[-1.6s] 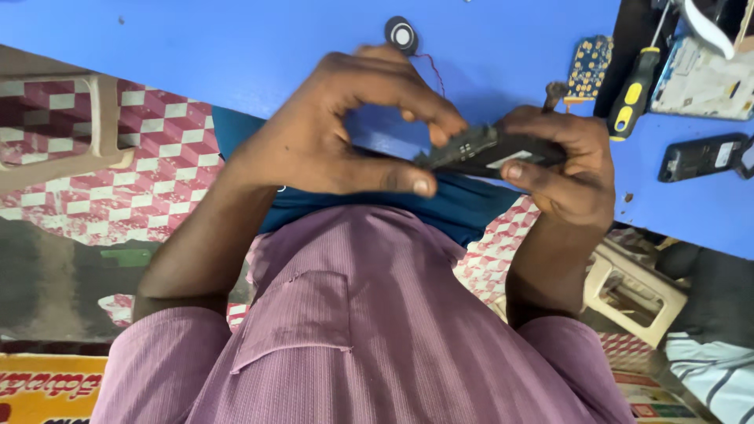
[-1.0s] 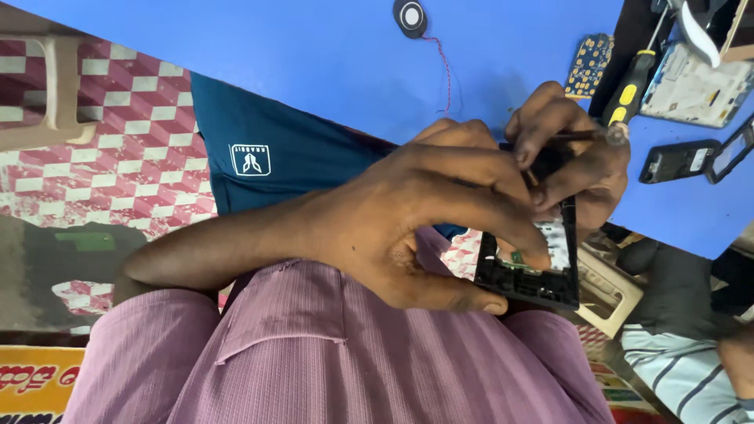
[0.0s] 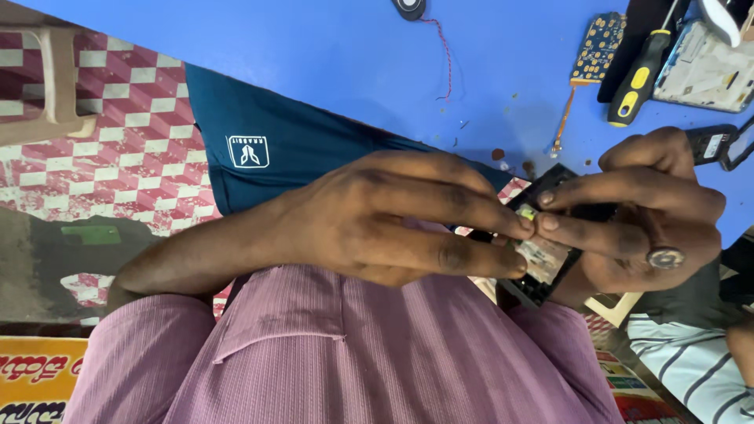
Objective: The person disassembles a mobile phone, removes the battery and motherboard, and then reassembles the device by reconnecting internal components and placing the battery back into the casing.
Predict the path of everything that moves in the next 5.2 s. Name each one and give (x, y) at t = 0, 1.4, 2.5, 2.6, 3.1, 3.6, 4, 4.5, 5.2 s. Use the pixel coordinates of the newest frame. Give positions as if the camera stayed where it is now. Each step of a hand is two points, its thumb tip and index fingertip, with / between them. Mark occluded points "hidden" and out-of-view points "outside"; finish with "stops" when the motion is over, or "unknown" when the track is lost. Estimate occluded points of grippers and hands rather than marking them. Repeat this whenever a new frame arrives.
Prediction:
black phone housing with circuit board: (544, 233) (502, 198) (516, 175) (518, 167) (563, 127) (541, 148) (555, 119) (592, 89) outside
thin brown screwdriver with round cap: (654, 233) (611, 189) (611, 226) (609, 233) (609, 227) (645, 213) (735, 180) (713, 87) outside
left hand: (469, 240)/(508, 263) (464, 211)/(463, 201) (478, 200)/(486, 194) (485, 205)/(488, 193) (487, 189)/(510, 186) (490, 192)/(503, 194) (492, 124)/(489, 88) (504, 142)/(495, 90) (546, 65)/outside
right hand: (578, 218)/(545, 219) (501, 243)/(510, 198) (495, 211)/(513, 208) (490, 210)/(512, 206) (502, 184)/(513, 184) (531, 182)/(547, 167) (561, 144)/(640, 98) (630, 134)/(603, 115) outside

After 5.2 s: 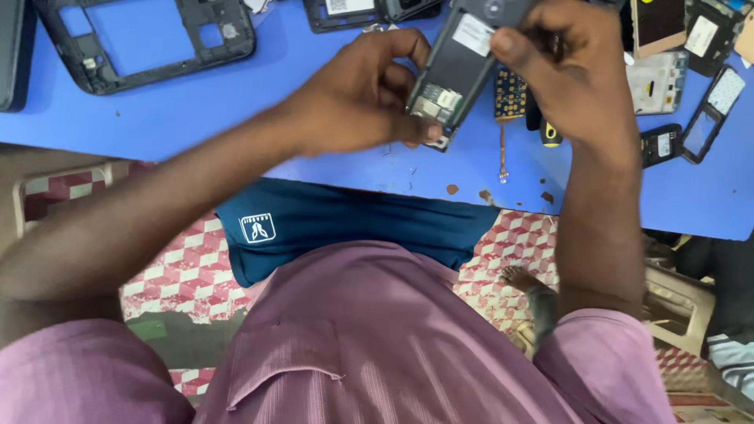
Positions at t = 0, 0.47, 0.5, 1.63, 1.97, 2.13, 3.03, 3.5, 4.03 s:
black phone housing with circuit board: (464, 57) (449, 26) (446, 22) hidden hidden hidden outside outside (469, 11)
thin brown screwdriver with round cap: (556, 47) hidden hidden (537, 6) (492, 36) (438, 69) (453, 78) (506, 113) (488, 113)
left hand: (435, 134)/(436, 84) (424, 97)/(427, 48) (424, 92)/(426, 50) outside/(359, 4) unknown
right hand: (496, 40)/(509, 57) outside outside/(571, 2) (515, 11)/(523, 9) (474, 41)/(471, 20) (433, 70)/(419, 37) (430, 99)/(433, 61) (445, 77)/(467, 32) (426, 109)/(457, 31)

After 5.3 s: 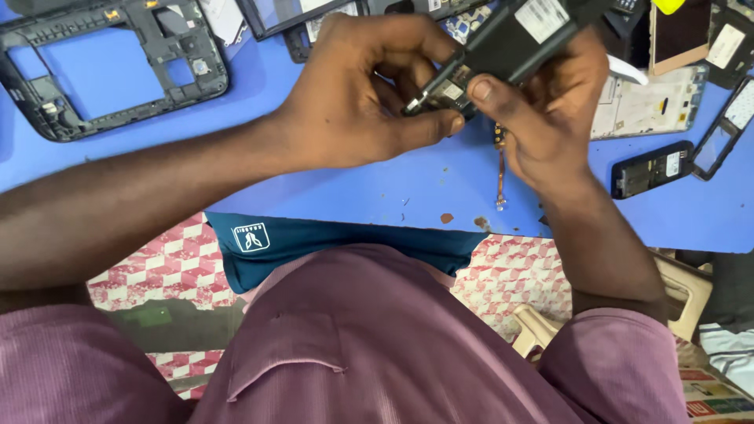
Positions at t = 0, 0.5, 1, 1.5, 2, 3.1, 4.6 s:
black phone housing with circuit board: (507, 47) (501, 52) (490, 34) (483, 22) (522, 48) (520, 34) (519, 55)
thin brown screwdriver with round cap: hidden (518, 79) (539, 51) (547, 33) hidden (613, 31) (614, 41)
left hand: (452, 121)/(451, 78) (455, 122)/(445, 89) (454, 117)/(439, 77) (451, 87)/(460, 45) (441, 119)/(473, 52) (446, 92)/(416, 76) (445, 137)/(436, 116)
right hand: (495, 88)/(542, 40) (466, 87)/(512, 36) (483, 79)/(516, 37) (509, 50)/(507, 57) (528, 47)/(517, 38) (601, 28)/(568, 41) (611, 25)/(610, 36)

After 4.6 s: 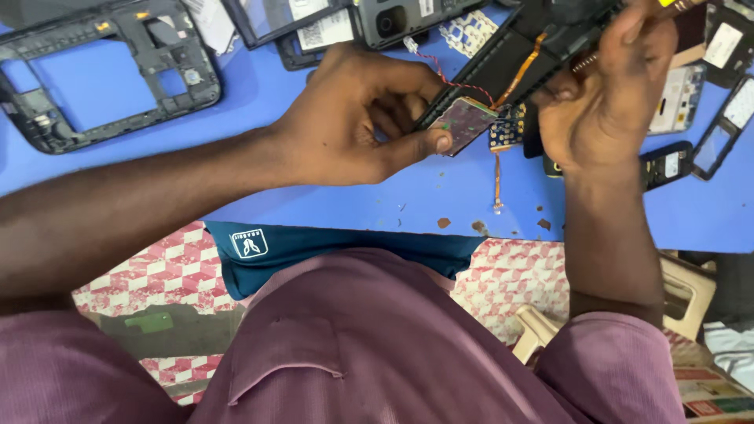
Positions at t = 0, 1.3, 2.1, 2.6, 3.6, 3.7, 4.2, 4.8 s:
black phone housing with circuit board: (518, 61) (498, 62) (496, 68) (491, 62) (489, 55) (488, 55) (490, 50) (488, 48)
thin brown screwdriver with round cap: (613, 47) (607, 114) (634, 77) (605, 86) (634, 74) (629, 74) (626, 66) (627, 77)
left hand: (444, 142)/(436, 121) (442, 136)/(436, 110) (443, 134)/(431, 110) (440, 133)/(431, 108) (437, 125)/(429, 105) (437, 128)/(432, 103) (441, 113)/(450, 83) (418, 111)/(447, 58)
right hand: (610, 32)/(609, 42) (534, 61)/(557, 51) (548, 65)/(569, 48) (535, 62)/(550, 31) (548, 51)/(586, 33) (548, 56)/(580, 37) (547, 53)/(567, 31) (545, 50)/(558, 25)

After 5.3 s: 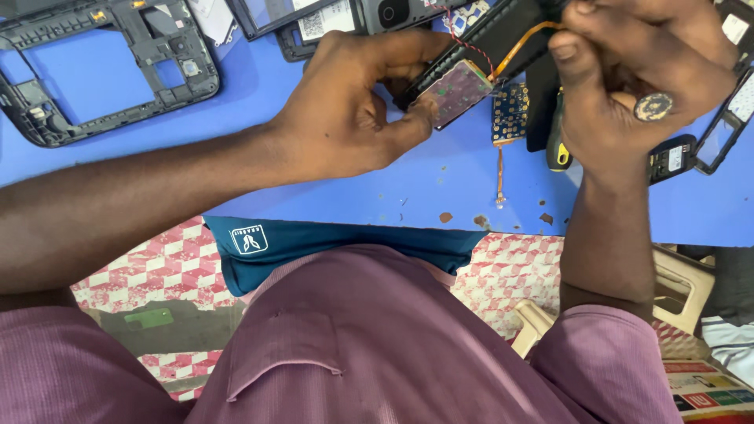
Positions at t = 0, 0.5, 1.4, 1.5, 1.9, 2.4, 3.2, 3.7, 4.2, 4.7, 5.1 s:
black phone housing with circuit board: (495, 45) (495, 49) (491, 49) (491, 50) (496, 51) (500, 57) (500, 70) (507, 73) (520, 46) (515, 50) (511, 63)
thin brown screwdriver with round cap: (642, 100) (604, 80) (604, 89) (600, 94) (599, 106) (608, 119) (642, 125) (636, 112) (658, 28) (624, 35) (617, 37)
left hand: (427, 108)/(456, 42) (424, 110)/(452, 48) (422, 113)/(451, 63) (423, 112)/(451, 64) (420, 113)/(447, 64) (423, 119)/(451, 70) (427, 133)/(458, 86) (430, 141)/(456, 103) (425, 107)/(443, 57) (427, 111)/(453, 63) (422, 117)/(450, 70)
right hand: (558, 50)/(577, 22) (561, 40)/(577, 18) (557, 43)/(569, 20) (554, 38)/(570, 16) (560, 34)/(573, 21) (558, 44)/(571, 30) (562, 52)/(595, 35) (560, 50)/(599, 39) (579, 61)/outside (550, 52)/(597, 23) (556, 50)/(589, 28)

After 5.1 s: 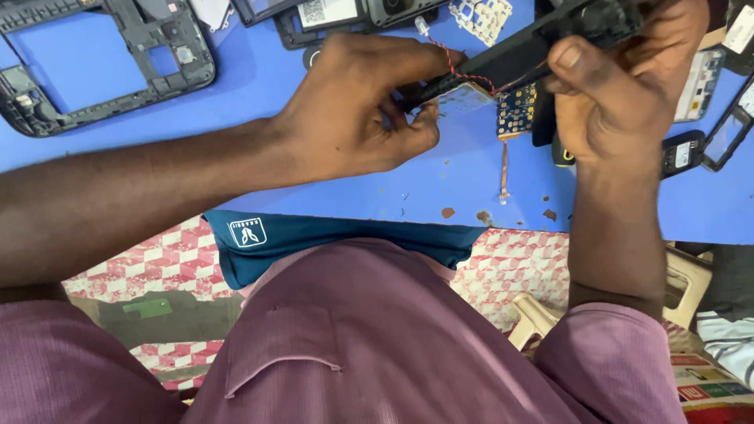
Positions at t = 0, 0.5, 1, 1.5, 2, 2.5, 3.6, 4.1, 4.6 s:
black phone housing with circuit board: (518, 57) (522, 52) (519, 43) (513, 43) (503, 40) (493, 30) (506, 62) (496, 39) (490, 40)
thin brown screwdriver with round cap: (630, 29) (619, 32) (608, 34) (593, 39) (584, 45) (593, 42) (523, 117) (667, 35) (673, 21)
left hand: (425, 112)/(455, 63) (429, 113)/(457, 66) (427, 113)/(458, 57) (429, 109)/(452, 60) (435, 109)/(453, 65) (436, 103)/(448, 50) (428, 137)/(479, 43) (430, 121)/(456, 32) (430, 128)/(462, 28)
right hand: (565, 43)/(601, 19) (567, 39)/(602, 16) (534, 49)/(556, 50) (525, 58)/(546, 51) (514, 53)/(544, 47) (519, 62)/(590, 21) (479, 73)/(498, 56) (569, 28)/(626, 22) (576, 30)/(658, 31)

